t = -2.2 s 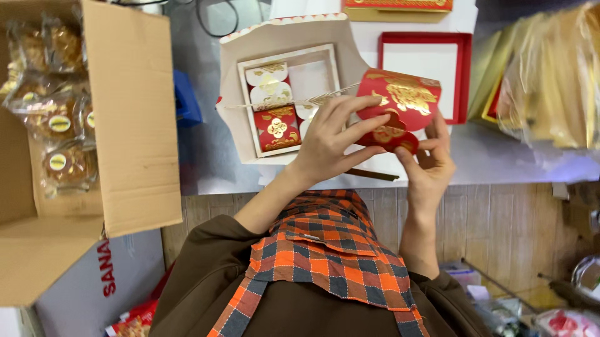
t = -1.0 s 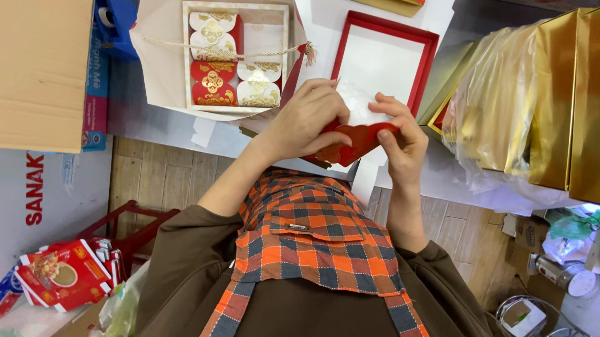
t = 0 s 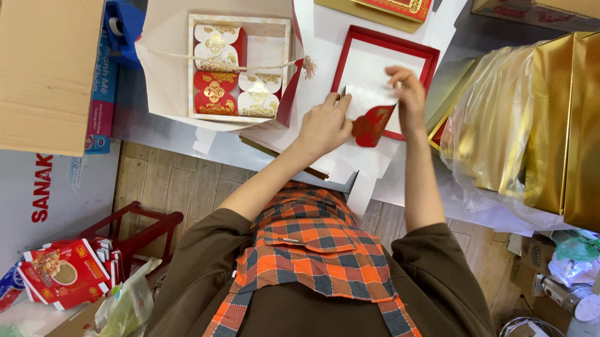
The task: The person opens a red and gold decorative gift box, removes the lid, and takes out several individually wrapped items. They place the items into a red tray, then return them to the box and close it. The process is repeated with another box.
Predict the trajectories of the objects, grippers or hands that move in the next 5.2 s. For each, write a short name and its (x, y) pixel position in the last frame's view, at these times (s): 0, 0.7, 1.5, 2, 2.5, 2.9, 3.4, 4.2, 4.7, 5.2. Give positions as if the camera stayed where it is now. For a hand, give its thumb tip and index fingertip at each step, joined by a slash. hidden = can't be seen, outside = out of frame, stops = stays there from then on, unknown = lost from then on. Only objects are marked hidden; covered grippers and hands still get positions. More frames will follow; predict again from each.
small red and gold folding box: (369, 114) (391, 169) (384, 149) (383, 124) (374, 127) (369, 128) (354, 131) (278, 44) (280, 42) (268, 44)
left hand: (346, 119)/(348, 93) (378, 69)/(365, 58) (385, 147)/(377, 117) (378, 153)/(363, 87) (369, 169)/(369, 134) (372, 168)/(354, 114) (364, 172)/(351, 103) (268, 74)/(281, 21) (266, 68)/(284, 22) (258, 62)/(269, 23)
right hand: (397, 90)/(396, 87) (418, 16)/(424, 19) (425, 139)/(430, 123) (398, 133)/(418, 94) (392, 126)/(406, 96) (392, 139)/(408, 99) (358, 144)/(400, 90) (322, 134)/(329, 97) (297, 128)/(303, 99) (323, 91)/(327, 76)

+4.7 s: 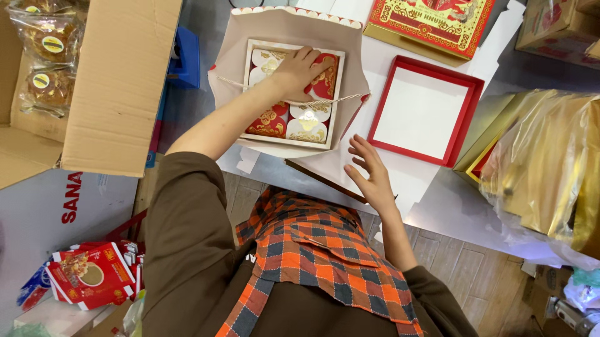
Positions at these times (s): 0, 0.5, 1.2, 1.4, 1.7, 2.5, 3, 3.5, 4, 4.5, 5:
small red and gold folding box: (324, 77) (317, 83) (313, 89) stops
red and white patterned gift box with rope handle: (291, 91) (291, 91) (290, 100) (290, 99) (294, 100) (291, 104) (289, 106) (291, 107) (292, 109) (287, 106) (287, 103)
left hand: (309, 100)/(330, 60) (308, 100)/(321, 66) (221, 92)/(224, 86) (229, 94)/(230, 88) (215, 84)/(217, 83) (202, 79)/(202, 79) (222, 100)/(224, 91) (210, 92)/(219, 96) (211, 94)/(217, 95) (207, 145)/(201, 110) (258, 153)/(221, 117)
right hand: (345, 167)/(351, 140) (369, 132)/(373, 118) (366, 116)/(364, 113) (364, 119)/(365, 113) (367, 123)/(366, 111) (362, 121)/(363, 113) (359, 122)/(358, 113) (348, 119)/(350, 112) (353, 118)/(351, 120) (358, 132)/(372, 114) (309, 187)/(355, 128)

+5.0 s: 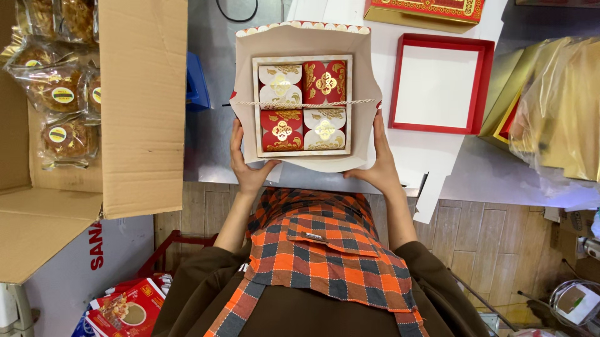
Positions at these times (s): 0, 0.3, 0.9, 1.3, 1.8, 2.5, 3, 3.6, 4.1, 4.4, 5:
small red and gold folding box: (324, 82) (324, 82) (324, 82) (335, 87) (337, 89) (337, 85) (339, 82) (402, 147) (440, 141) (455, 146) (495, 137)
left hand: (282, 157)/(241, 128) (281, 153)/(242, 129) (293, 98)/(291, 74) (341, 125)/(341, 65) (326, 102)/(333, 61) (325, 107)/(327, 55) (318, 109)/(348, 46) (367, 157)/(436, 111) (407, 125)/(421, 84) (412, 112)/(418, 93) (469, 131)/(490, 119)
right hand: (341, 181)/(377, 113) (335, 167)/(377, 113) (366, 141)/(378, 120) (317, 179)/(318, 162) (334, 151)/(329, 119) (336, 142)/(333, 128) (355, 159)/(347, 146) (419, 127)/(427, 127) (499, 158)/(494, 150) (525, 198)/(490, 177) (576, 131)/(544, 147)

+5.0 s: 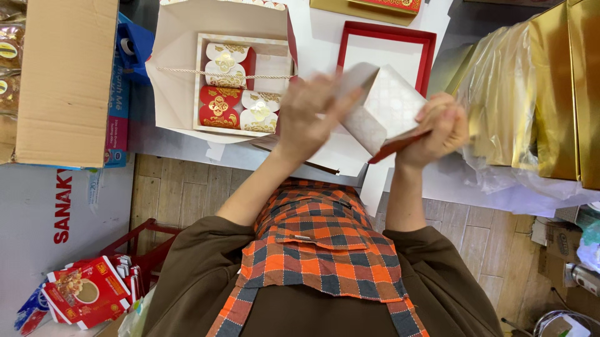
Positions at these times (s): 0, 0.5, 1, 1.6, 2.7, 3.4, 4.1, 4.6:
small red and gold folding box: (384, 112) (369, 86) (352, 102) (348, 113) (353, 110) (349, 107) (341, 106) (340, 106)
left hand: (347, 100)/(354, 84) (324, 103)/(315, 109) (334, 108)/(337, 86) (321, 113)/(339, 91) (333, 135)/(331, 85) (321, 121)/(337, 99) (330, 125)/(332, 109) (335, 123)/(337, 95)
right hand: (453, 107)/(431, 124) (394, 99)/(408, 91) (360, 109)/(378, 86) (348, 123)/(379, 90) (382, 125)/(368, 116) (370, 120)/(364, 110) (346, 117)/(355, 107) (341, 116)/(353, 117)

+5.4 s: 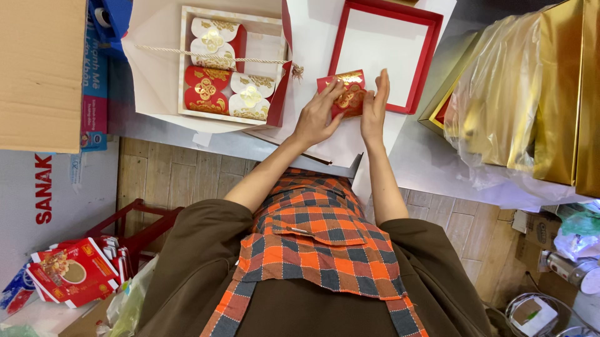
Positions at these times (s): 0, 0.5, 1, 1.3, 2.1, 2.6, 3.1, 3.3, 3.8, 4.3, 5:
small red and gold folding box: (344, 94) (352, 92) (260, 13) (252, 48) (260, 65) (269, 61) (229, 49) stops
red and white patterned gift box with rope handle: (217, 62) (217, 62) (217, 62) (217, 62) (217, 62) (217, 62) (217, 62) (217, 62) (221, 70) (220, 68) (225, 77)
left hand: (340, 113)/(342, 86) (353, 101)/(331, 63) (237, 54)/outside (242, 69)/(252, 18) (264, 92)/(264, 34) (276, 85)/(285, 46) (181, 33)/(179, 5) (97, 72)/(85, 29) (179, 107)/(157, 37) (149, 102)/(128, 68) (155, 98)/(135, 69)
right hand: (371, 89)/(383, 69) (364, 89)/(374, 70) (308, 64)/(338, 10) (332, 91)/(345, 62) (290, 124)/(296, 105) (279, 101)/(303, 74) (308, 103)/(327, 89) (305, 103)/(318, 81) (269, 98)/(279, 51) (293, 114)/(303, 74) (302, 97)/(312, 70)

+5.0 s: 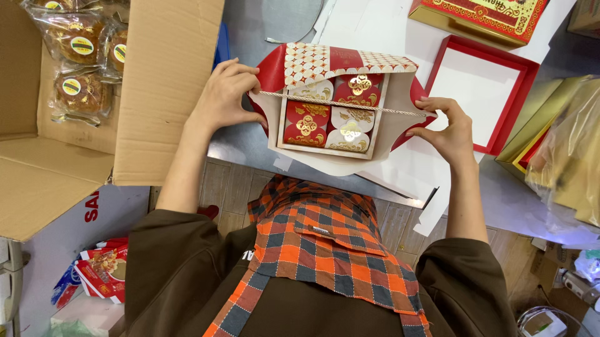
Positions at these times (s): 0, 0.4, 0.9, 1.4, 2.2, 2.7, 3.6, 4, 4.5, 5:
left hand: (263, 118)/(254, 91) (270, 112)/(257, 81) (267, 97)/(267, 84) (316, 97)/(311, 96) (340, 126)/(343, 102) (346, 130)/(339, 118) (321, 107)/(311, 98) (315, 103)/(310, 105) (340, 118)/(331, 110) (338, 66)/(320, 28)
right hand: (408, 130)/(426, 106) (412, 122)/(427, 113) (410, 119)/(415, 100) (353, 106)/(357, 101) (357, 105)/(355, 103) (343, 121)/(350, 115) (348, 113)/(354, 111) (352, 113)/(355, 113) (358, 111)/(368, 111) (363, 87)/(362, 75)

